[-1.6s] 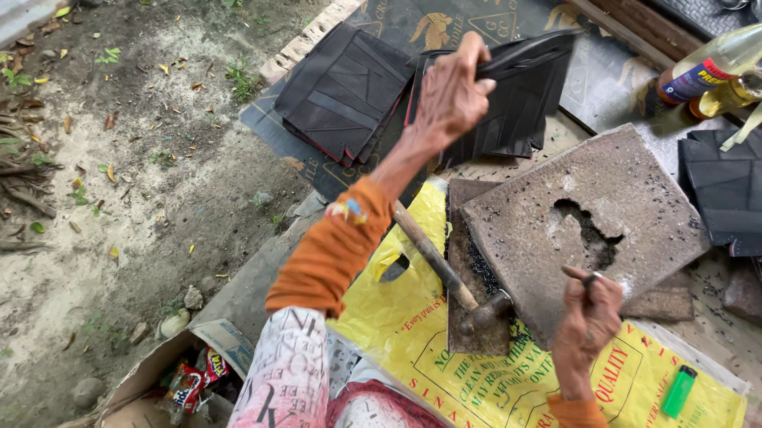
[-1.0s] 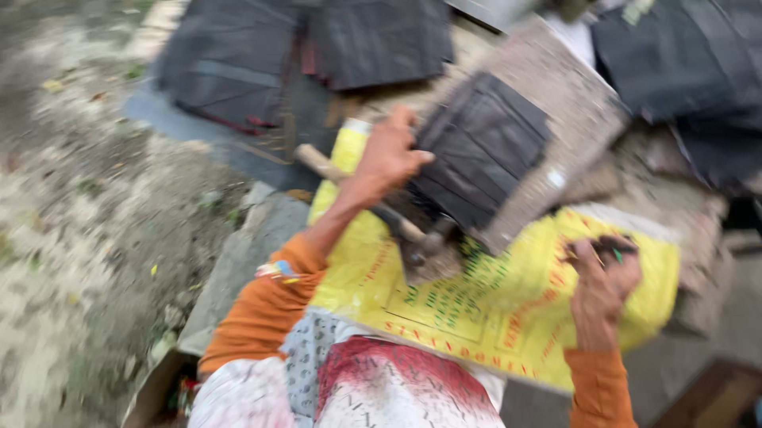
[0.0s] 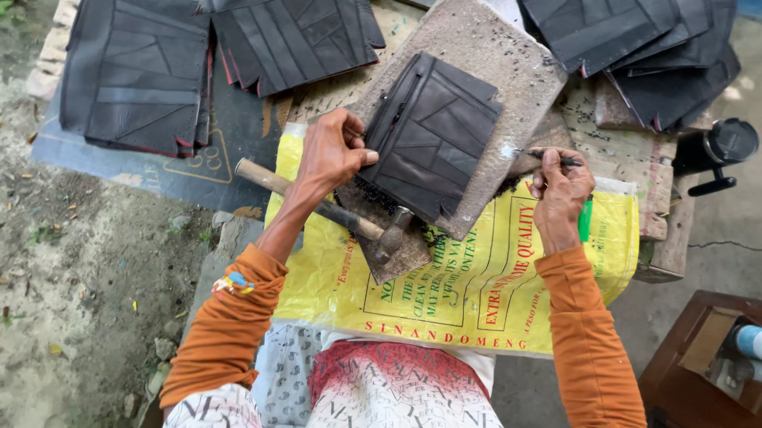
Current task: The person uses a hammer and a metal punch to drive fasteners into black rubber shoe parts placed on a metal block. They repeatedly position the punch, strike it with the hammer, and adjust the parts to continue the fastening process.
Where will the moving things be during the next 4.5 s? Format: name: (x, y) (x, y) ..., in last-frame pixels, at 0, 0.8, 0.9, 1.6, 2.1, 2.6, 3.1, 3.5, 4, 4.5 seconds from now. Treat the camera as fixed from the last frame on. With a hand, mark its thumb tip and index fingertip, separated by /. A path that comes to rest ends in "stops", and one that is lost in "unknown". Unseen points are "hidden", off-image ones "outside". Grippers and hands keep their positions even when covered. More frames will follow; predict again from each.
black leather panel with zipper: (430, 136) (422, 135) (426, 137) (422, 127) (429, 124) (405, 130) stops
ball-peen hammer with wooden handle: (327, 209) (327, 209) (327, 209) (327, 209) (327, 209) (327, 209) (326, 234) (274, 235) (312, 163) (298, 147)
slim dark metal punch: (552, 157) (456, 153) (456, 150) (437, 152) (398, 152) (392, 146) (381, 140) (378, 142) (374, 143) (368, 141)
left hand: (372, 154)/(358, 132) (374, 152)/(370, 125) (376, 153)/(373, 123) (381, 145)/(372, 125) (377, 146)/(374, 125) (330, 179)/(325, 168) (328, 244)/(327, 232) (293, 242)/(286, 226) (336, 166)/(309, 163) (325, 138)/(300, 136)
right hand: (552, 152)/(550, 156) (464, 143)/(461, 149) (463, 140)/(459, 147) (430, 145)/(435, 147) (390, 152)/(393, 152) (383, 142)/(387, 145) (372, 139)/(378, 141) (363, 143)/(374, 144) (361, 144)/(366, 143) (356, 145)/(366, 145)

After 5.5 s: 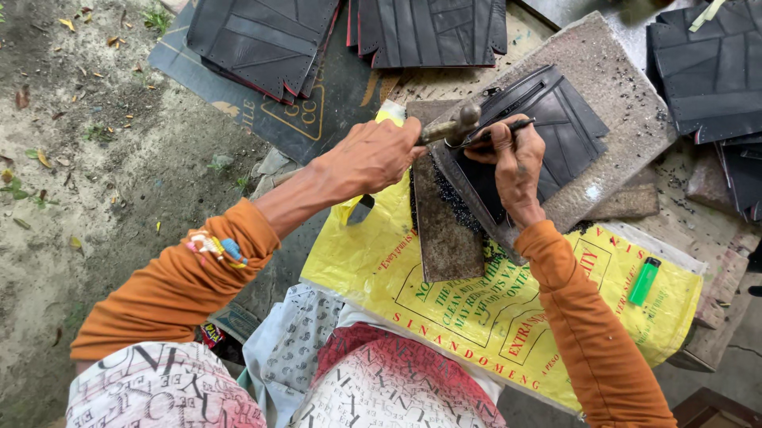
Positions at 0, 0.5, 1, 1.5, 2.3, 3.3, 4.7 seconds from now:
ball-peen hammer with wooden handle: (393, 145) (394, 130) (400, 127) (438, 96) (389, 154) (382, 126) (407, 119)
slim dark metal punch: (498, 133) (487, 143) (484, 143) (474, 141) (506, 136) (489, 150) (493, 150)
left hand: (422, 150)/(401, 141) (430, 134)/(401, 133) (426, 136)/(392, 133) (466, 103)/(442, 95) (425, 159)/(394, 150) (415, 128)/(381, 130) (435, 132)/(404, 126)
right hand: (498, 124)/(494, 131) (477, 138)/(477, 146) (469, 140)/(474, 145) (460, 143)/(470, 145) (513, 123)/(505, 134) (483, 147)/(482, 152) (487, 142)/(490, 150)

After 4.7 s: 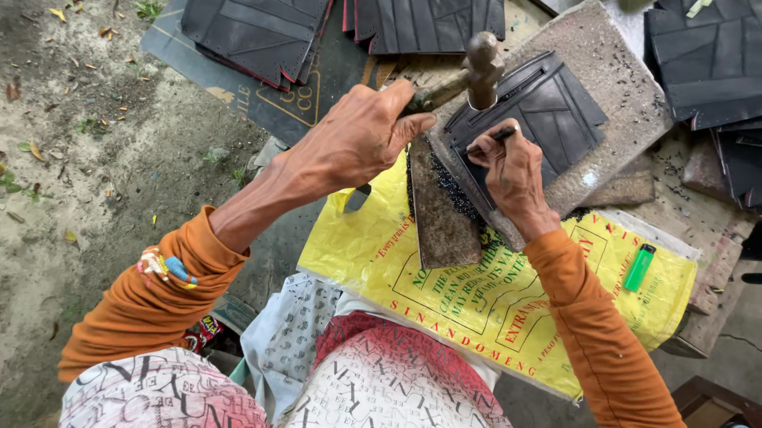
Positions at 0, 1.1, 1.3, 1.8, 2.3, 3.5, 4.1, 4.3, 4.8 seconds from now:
ball-peen hammer with wooden handle: (402, 109) (407, 136) (395, 149) (403, 132) (419, 125) (424, 127) (480, 91) (504, 85) (422, 129)
slim dark metal punch: (491, 140) (498, 143) (511, 141) (501, 151) (499, 149) (501, 153) (494, 154) (494, 152) (506, 156)
left hand: (430, 122)/(399, 117) (425, 155)/(396, 148) (424, 161)/(396, 151) (428, 145)/(401, 140) (443, 138)/(413, 127) (446, 146)/(412, 134) (505, 109)/(478, 97) (534, 111)/(501, 94) (447, 144)/(413, 135)
right hand: (484, 133)/(487, 141) (482, 140)/(487, 144) (511, 133)/(507, 142) (493, 148)/(489, 154) (485, 144)/(489, 150) (495, 148)/(496, 154) (484, 151)/(490, 158) (483, 151)/(487, 156) (499, 154)/(499, 159)

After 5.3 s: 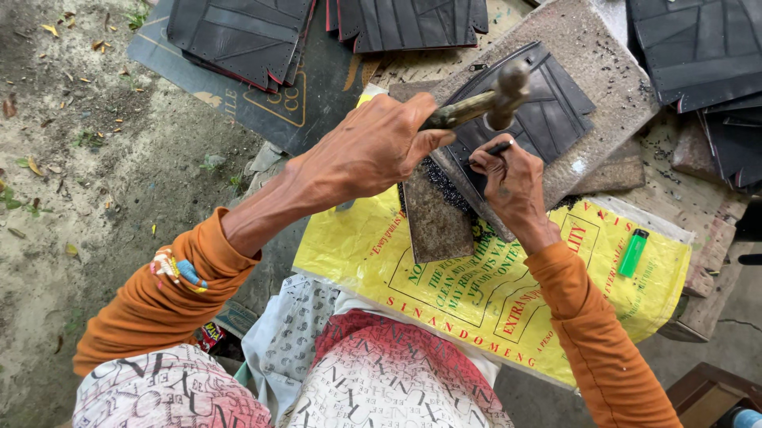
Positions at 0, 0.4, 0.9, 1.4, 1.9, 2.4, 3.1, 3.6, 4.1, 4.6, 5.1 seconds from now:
black leather panel with zipper: (529, 117) (529, 117) (529, 117) (506, 90) stops
ball-peen hammer with wooden handle: (426, 121) (456, 120) (428, 133) (385, 131) (386, 120) (395, 102) (446, 64) (404, 116) (420, 116) (460, 29) (395, 122)
slim dark metal punch: (493, 151) (486, 152) (489, 150) (497, 126) (483, 133) (477, 131) (470, 128) (486, 130) (476, 134) (472, 133) (489, 134)
left hand: (450, 138)/(416, 125) (472, 134)/(443, 129) (445, 150)/(415, 141) (408, 139)/(387, 127) (411, 125)/(388, 119) (423, 111)/(405, 100) (473, 75)/(450, 76) (427, 129)/(405, 115) (441, 133)/(418, 116) (487, 67)/(470, 46) (419, 138)/(388, 127)
right hand: (482, 146)/(482, 156) (475, 149)/(480, 155) (487, 151)/(489, 158) (495, 118)/(490, 124) (475, 127)/(472, 135) (462, 128)/(470, 135) (456, 128)/(468, 133) (476, 128)/(477, 133) (466, 132)/(469, 137) (460, 134)/(466, 137) (478, 132)/(479, 139)

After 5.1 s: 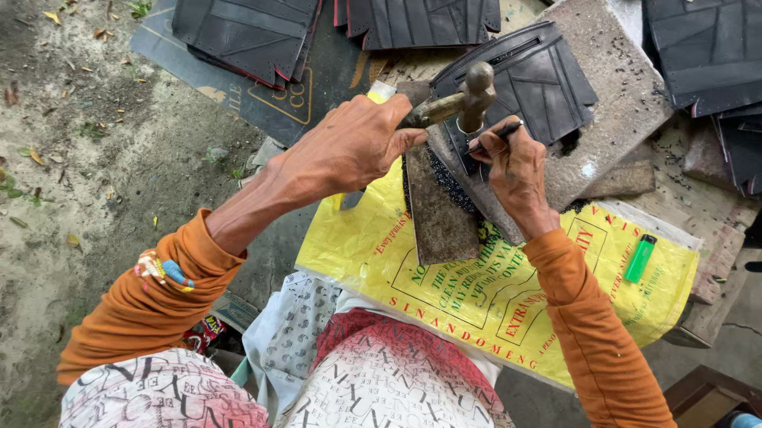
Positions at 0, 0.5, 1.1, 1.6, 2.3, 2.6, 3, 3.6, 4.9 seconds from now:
black leather panel with zipper: (519, 95) (519, 95) (519, 95) (519, 95) (519, 95) (519, 95) (519, 95) (519, 95) (519, 160)
ball-peen hammer with wooden handle: (402, 121) (414, 120) (478, 43) (411, 136) (405, 116) (416, 113) (438, 133) (407, 134) (442, 93)
slim dark metal punch: (497, 134) (490, 139) (484, 141) (504, 140) (493, 148) (492, 147) (484, 143) (475, 149) (629, 218)
left hand: (427, 138)/(395, 126) (436, 135)/(406, 119) (513, 61)/(491, 42) (429, 151)/(404, 142) (425, 129)/(399, 122) (442, 127)/(411, 117) (466, 144)/(434, 130) (428, 152)/(400, 141) (465, 94)/(463, 88)
right hand: (485, 132)/(486, 139) (481, 136)/(482, 144) (471, 141)/(479, 145) (494, 134)/(492, 141) (486, 144)/(487, 152) (480, 143)/(483, 149) (473, 146)/(477, 144) (471, 154)/(479, 151) (623, 206)/(602, 219)

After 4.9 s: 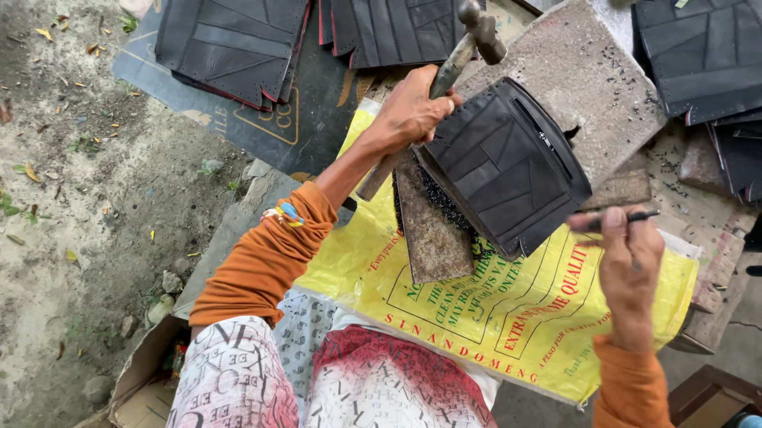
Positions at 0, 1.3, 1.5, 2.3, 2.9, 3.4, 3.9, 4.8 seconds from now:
black leather panel with zipper: (502, 166) (499, 168) (504, 169) (510, 165) (512, 158) (509, 152) stops
ball-peen hammer with wooden handle: (426, 101) (433, 92) (441, 92) (444, 98) (434, 96) (385, 70) (315, 155) (405, 122)
slim dark metal punch: (617, 220) (534, 147) (541, 146) (483, 144) (478, 133) (467, 127) (464, 125) (456, 127)
left hand: (448, 101)/(447, 96) (450, 130)/(443, 98) (453, 128)/(440, 99) (455, 131)/(453, 97) (442, 129)/(449, 92) (412, 78)/(390, 84) (333, 157)/(327, 159) (435, 132)/(404, 117)
right hand: (610, 208)/(590, 221) (544, 135)/(528, 143) (546, 135)/(532, 142) (478, 135)/(474, 141) (471, 126)/(472, 135) (456, 124)/(458, 133) (454, 122)/(457, 133) (445, 125)/(450, 129)

